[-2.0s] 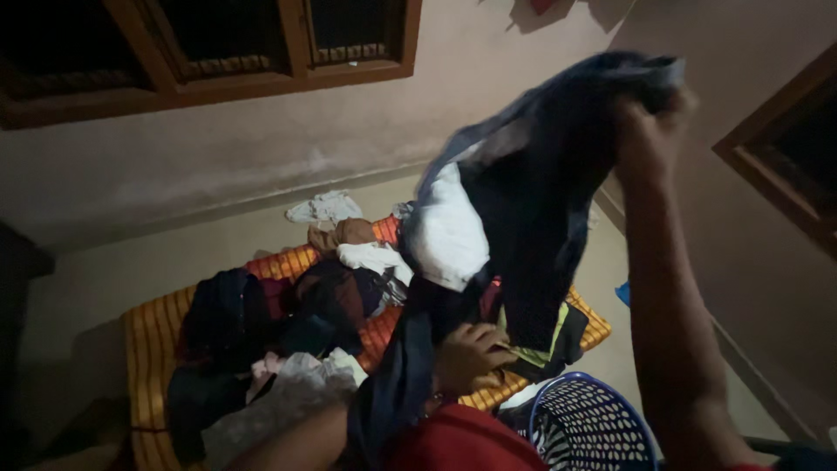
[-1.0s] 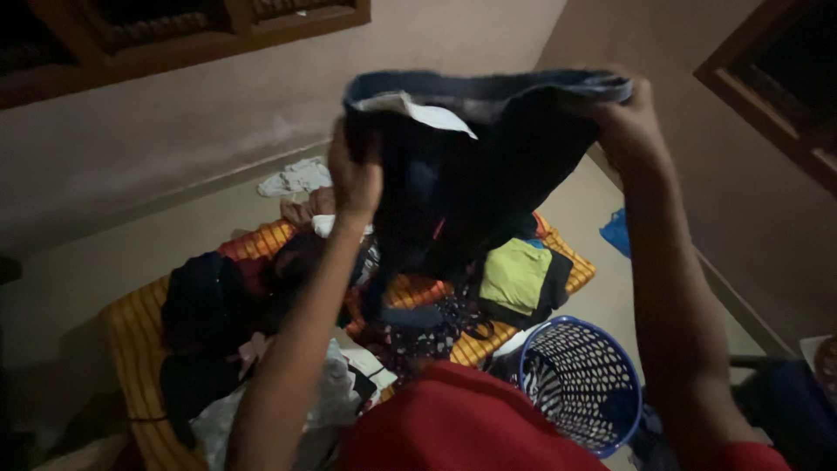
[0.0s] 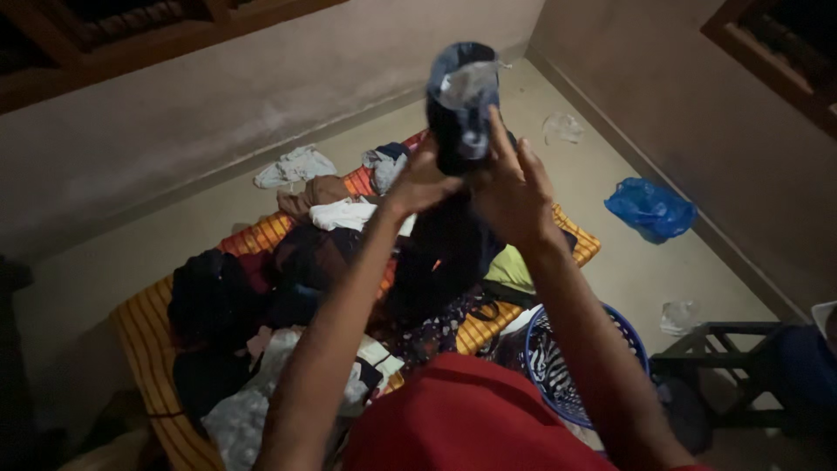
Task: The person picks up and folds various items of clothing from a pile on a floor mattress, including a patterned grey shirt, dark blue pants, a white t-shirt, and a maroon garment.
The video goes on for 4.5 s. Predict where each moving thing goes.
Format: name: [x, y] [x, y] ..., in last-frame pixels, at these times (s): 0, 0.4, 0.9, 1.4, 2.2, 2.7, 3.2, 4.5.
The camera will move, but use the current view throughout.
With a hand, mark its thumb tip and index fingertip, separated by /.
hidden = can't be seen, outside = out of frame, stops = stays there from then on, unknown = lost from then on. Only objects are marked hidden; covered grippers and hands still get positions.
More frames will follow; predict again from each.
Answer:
dark blue pants: [458, 196] [472, 129] [452, 117] [477, 114] [497, 107] [444, 142] [434, 195] [412, 259]
left hand: [477, 181]/[466, 124] [441, 68]/[444, 31] [368, 1]/outside unknown
right hand: [532, 148]/[495, 114] [492, 175]/[513, 116] [502, 180]/[506, 131] [463, 263]/[446, 250] [456, 315]/[450, 297] [506, 336]/[501, 335] [605, 303]/[596, 299] [609, 276]/[604, 264]

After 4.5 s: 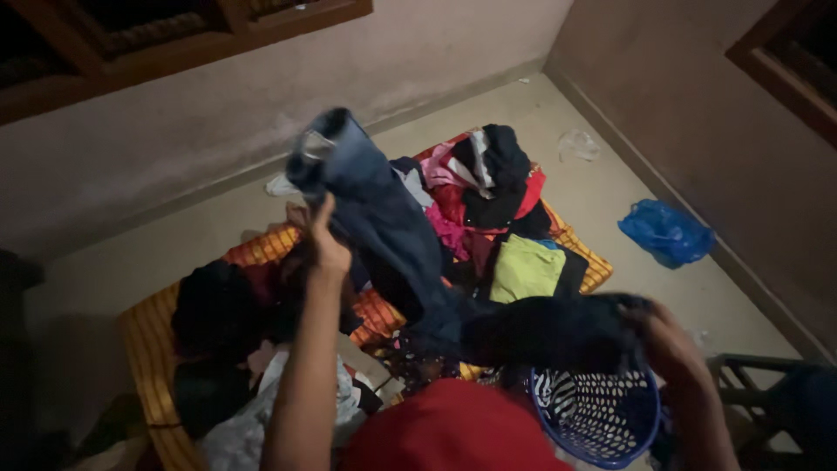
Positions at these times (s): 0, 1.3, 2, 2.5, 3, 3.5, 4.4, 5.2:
dark blue pants: [418, 281] [443, 218] [434, 209] [472, 219] [510, 260] [473, 255] [492, 255] [504, 245]
left hand: [329, 197]/[332, 185] [446, 257]/[406, 190] [330, 205]/[349, 181] [363, 297]/[385, 275] [508, 231]/[512, 185] [463, 161]/[456, 177] [491, 168]/[450, 151] [496, 180]/[496, 159]
right hand: [625, 310]/[619, 297] [485, 217]/[500, 169] [536, 259]/[538, 249] [562, 216]/[571, 182] [539, 233]/[536, 196] [551, 194]/[551, 172] [592, 173]/[592, 153] [611, 173]/[600, 159]

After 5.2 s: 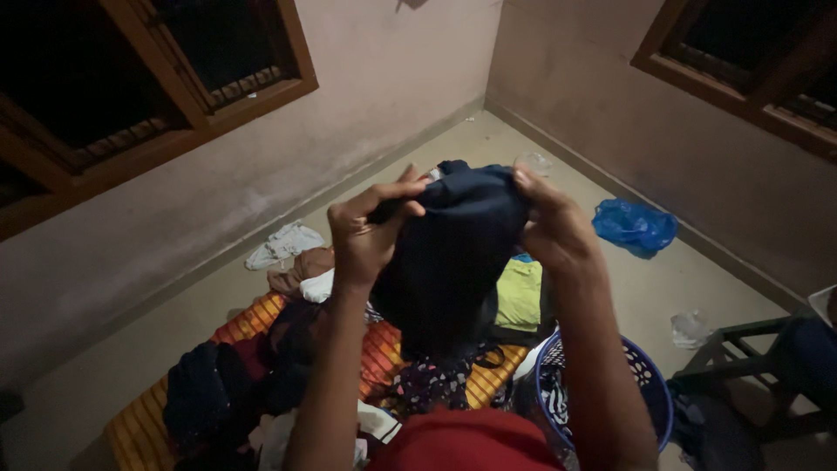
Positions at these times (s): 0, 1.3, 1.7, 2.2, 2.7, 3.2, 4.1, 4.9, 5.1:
dark blue pants: [449, 255] [456, 264] [449, 271] [483, 222] [545, 208] [470, 282] [476, 273] [461, 274] [472, 280]
left hand: [423, 200]/[419, 183] [431, 200]/[422, 187] [426, 193]/[415, 156] [471, 296]/[446, 236] [474, 265]/[470, 233] [452, 256]/[441, 223] [415, 224]/[413, 194] [449, 265]/[447, 270] [426, 256]/[435, 269]
right hand: [524, 177]/[514, 167] [508, 200]/[509, 185] [492, 233]/[496, 198] [509, 159]/[525, 125] [638, 227]/[596, 175] [506, 254]/[514, 221] [510, 220]/[517, 201] [503, 222]/[507, 211] [515, 201]/[518, 201]

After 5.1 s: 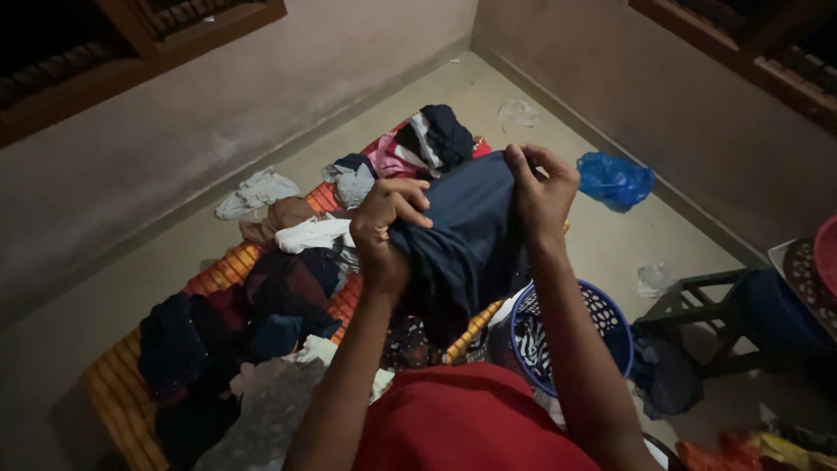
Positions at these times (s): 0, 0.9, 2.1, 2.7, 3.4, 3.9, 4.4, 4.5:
dark blue pants: [460, 235] [452, 179] [404, 287] [398, 309] [407, 326] stops
white t-shirt: [314, 234] [314, 234] [314, 234] [314, 234] [314, 234] [320, 221] [403, 257] [404, 248]
left hand: [413, 210]/[423, 223] [324, 182]/[310, 130] [384, 281]/[372, 283] [392, 312]/[360, 309] [384, 310]/[370, 308] [384, 293]/[380, 291] [353, 246]/[356, 229] [361, 225]/[363, 205]
right hand: [507, 152]/[510, 152] [488, 203]/[488, 167] [410, 270]/[407, 255] [407, 309]/[405, 282] [371, 245]/[368, 228] [365, 222]/[365, 220] [437, 318]/[432, 312] [445, 305]/[442, 303]

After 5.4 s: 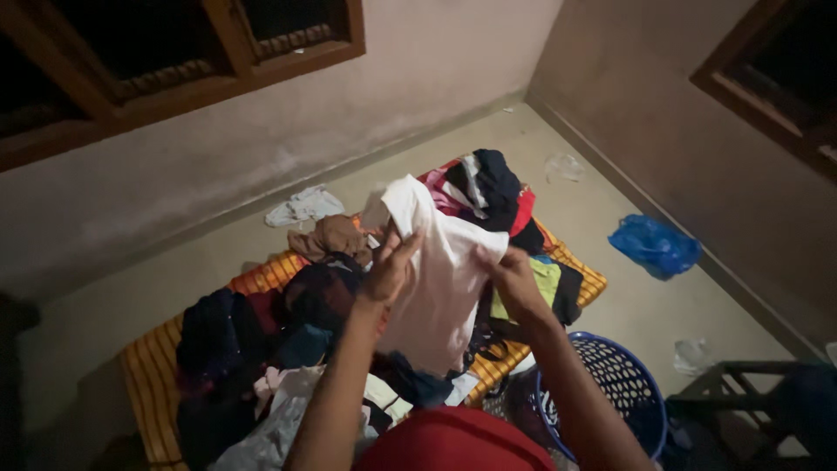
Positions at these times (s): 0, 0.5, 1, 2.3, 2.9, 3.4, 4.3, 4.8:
white t-shirt: [434, 275] [497, 248] [490, 259] [501, 235] [511, 256] [512, 251] [493, 280] [480, 330]
left hand: [416, 234]/[411, 202] [427, 225]/[415, 201] [451, 263]/[467, 255] [383, 174]/[378, 167] [371, 219]/[387, 223] [385, 214]/[408, 202] [459, 266]/[461, 251] [487, 313]/[486, 279]
right hand: [481, 254]/[468, 253] [532, 195]/[508, 196] [556, 195]/[523, 189] [634, 194]/[635, 191] [636, 222]/[640, 209] [639, 219]/[642, 201] [528, 254]/[533, 269] [487, 287]/[476, 292]

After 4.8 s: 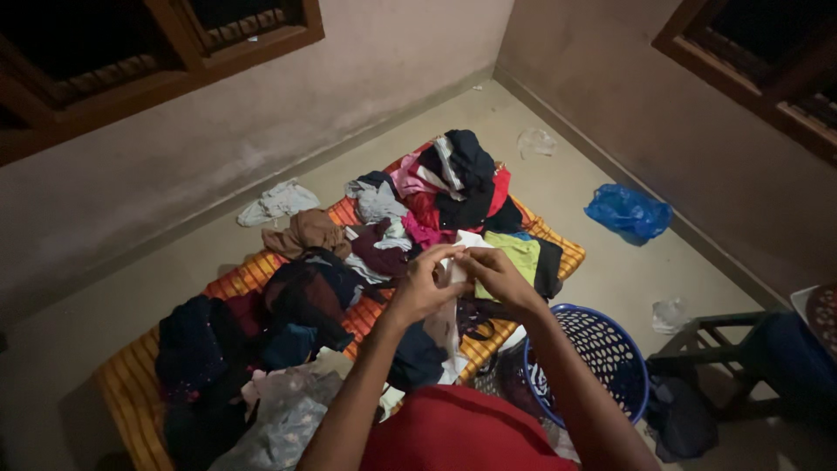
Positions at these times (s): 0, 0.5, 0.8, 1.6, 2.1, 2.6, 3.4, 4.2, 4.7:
white t-shirt: [452, 294] [432, 278] [454, 251] [434, 268] [443, 268] [436, 286] [404, 289] [416, 329] [430, 327]
left hand: [465, 283]/[461, 251] [430, 251]/[444, 240] [403, 225]/[417, 212] [396, 196]/[386, 171] [418, 270]/[381, 220] [408, 283]/[409, 256] [380, 290]/[378, 281] [415, 353]/[409, 344] [418, 315]/[413, 310]
right hand: [463, 258]/[453, 265] [472, 290]/[470, 259] [489, 241]/[487, 215] [463, 271]/[454, 259] [466, 268]/[457, 267] [466, 285]/[466, 256] [433, 281]/[428, 271] [441, 342]/[435, 331] [395, 266]/[393, 249]

